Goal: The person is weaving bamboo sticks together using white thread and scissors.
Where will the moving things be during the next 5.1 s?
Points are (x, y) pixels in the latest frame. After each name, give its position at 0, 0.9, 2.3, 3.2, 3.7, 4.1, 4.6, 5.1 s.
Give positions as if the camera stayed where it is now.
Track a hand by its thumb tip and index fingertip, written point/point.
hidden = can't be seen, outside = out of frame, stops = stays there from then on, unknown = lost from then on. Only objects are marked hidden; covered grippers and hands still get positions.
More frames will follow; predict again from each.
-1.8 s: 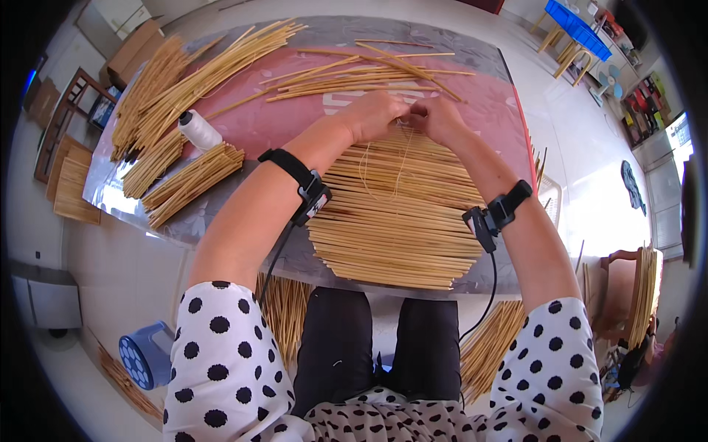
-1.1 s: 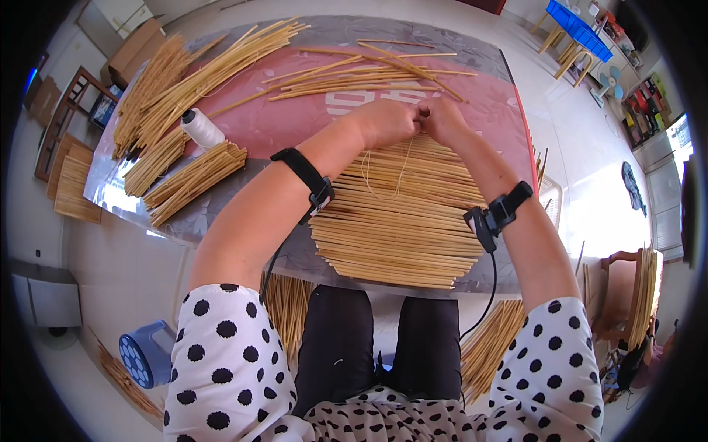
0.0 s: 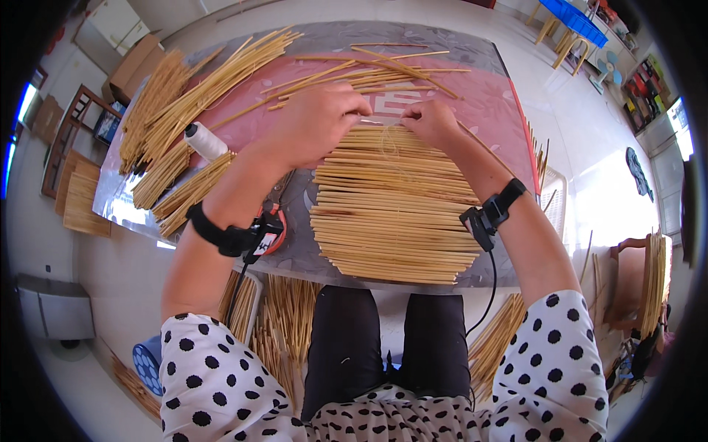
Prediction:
left hand: (357, 117)/(364, 109) (379, 117)/(385, 113) (377, 123)/(376, 120) (365, 112)/(368, 110) (378, 120)/(379, 118) stops

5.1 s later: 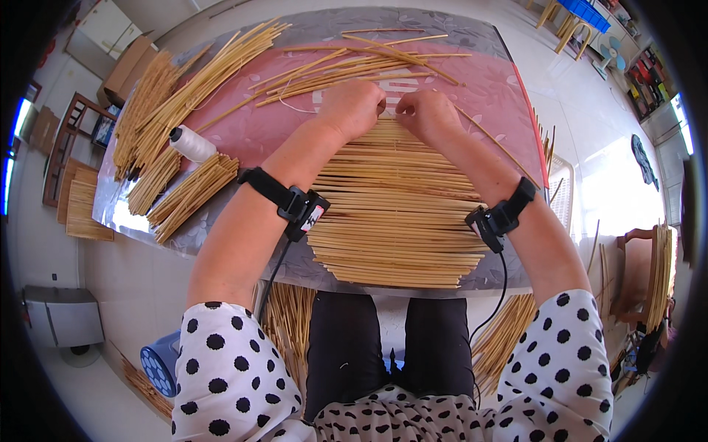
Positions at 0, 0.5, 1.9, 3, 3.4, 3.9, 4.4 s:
left hand: (378, 111)/(376, 109) (380, 113)/(377, 112) (367, 121)/(366, 122) (383, 117)/(384, 114) (384, 119)/(386, 112) (379, 128)/(378, 112) (379, 127)/(378, 115)

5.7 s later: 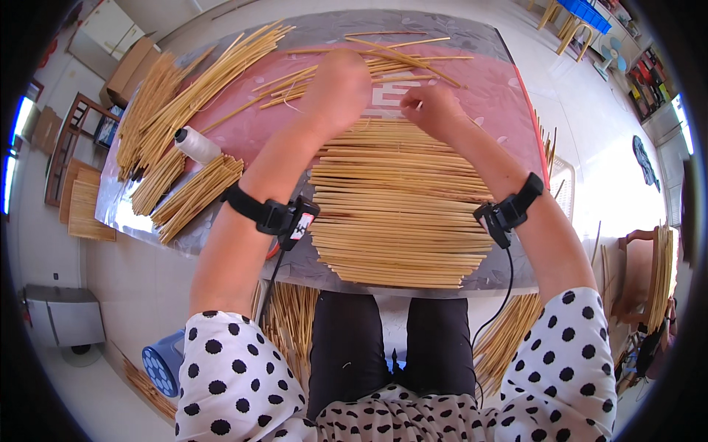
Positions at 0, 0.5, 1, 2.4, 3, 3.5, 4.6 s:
length of white thread: (385, 109) (379, 111) (400, 108) (398, 107) (397, 106) (385, 113) (346, 110)
left hand: (364, 95)/(365, 81) (348, 120)/(353, 110) (380, 110)/(387, 111) (381, 111)/(384, 110) (390, 106)/(386, 98) (351, 98)/(356, 89) (266, 241)/(255, 213)
right hand: (407, 111)/(406, 108) (404, 109)/(404, 107) (408, 114)/(404, 114) (398, 119)/(397, 116) (402, 119)/(397, 119) (423, 104)/(422, 104) (398, 115)/(401, 115)

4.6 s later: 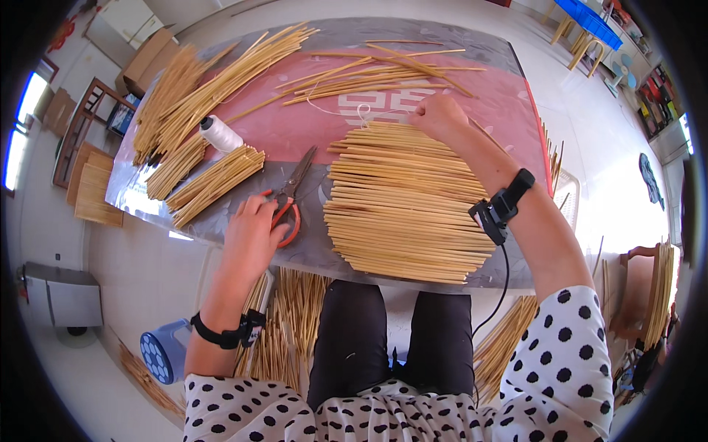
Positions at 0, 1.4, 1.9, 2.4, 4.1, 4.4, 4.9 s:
orange-handled scissors: (287, 199) (346, 143) (351, 145) (364, 141) (284, 195) (280, 200) (274, 226)
length of white thread: (365, 113) (362, 112) (362, 112) (362, 112) (363, 113) (380, 85) (380, 62)
left hand: (282, 230)/(274, 203) (312, 165)/(317, 146) (317, 164)/(318, 154) (332, 157)/(332, 151) (288, 209)/(268, 202) (294, 192)/(276, 187) (367, 120)/(341, 85)
right hand: (414, 121)/(416, 121) (403, 115)/(415, 114) (411, 113)/(415, 113) (399, 106)/(409, 113) (387, 92)/(395, 104) (396, 49)/(394, 65) (397, 36)/(386, 51)

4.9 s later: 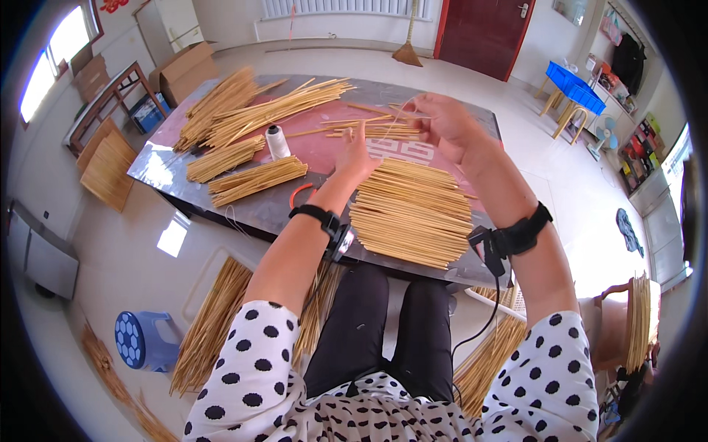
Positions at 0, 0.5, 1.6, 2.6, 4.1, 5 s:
length of white thread: (400, 113) (378, 143) (390, 323) (400, 333) (386, 328) (397, 331)
left hand: (379, 156)/(364, 129) (366, 120)/(377, 143) (293, 287)/(307, 293) (399, 358)/(404, 354) (313, 315)/(316, 318) (327, 317)/(333, 321)
right hand: (412, 100)/(405, 107) (467, 195)/(483, 171) (488, 317)/(484, 302) (447, 328)/(428, 320) (475, 323)/(474, 316) (471, 328)/(469, 331)

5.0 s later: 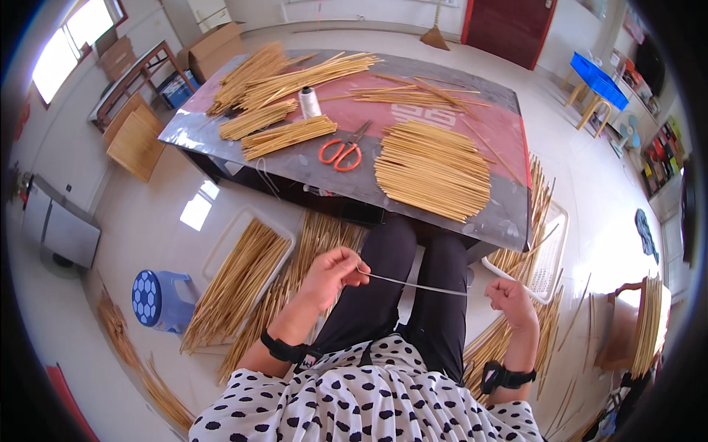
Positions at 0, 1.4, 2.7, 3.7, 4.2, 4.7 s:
length of white thread: (416, 286) (420, 306) (420, 306) (420, 306) hidden hidden
small tied bamboo stick mat: (289, 137) (295, 134) (413, 255) (424, 271) (419, 262) (417, 258)
left hand: (352, 255)/(357, 261) (283, 152)/(284, 125) (394, 266)/(406, 244) (393, 267)/(397, 254) (405, 227)/(403, 218) (367, 259)/(369, 241)
right hand: (487, 289)/(486, 294) (478, 270)/(482, 251) (492, 269)/(511, 245) (457, 299)/(456, 283) (458, 280)/(465, 263) (459, 282)/(463, 265)

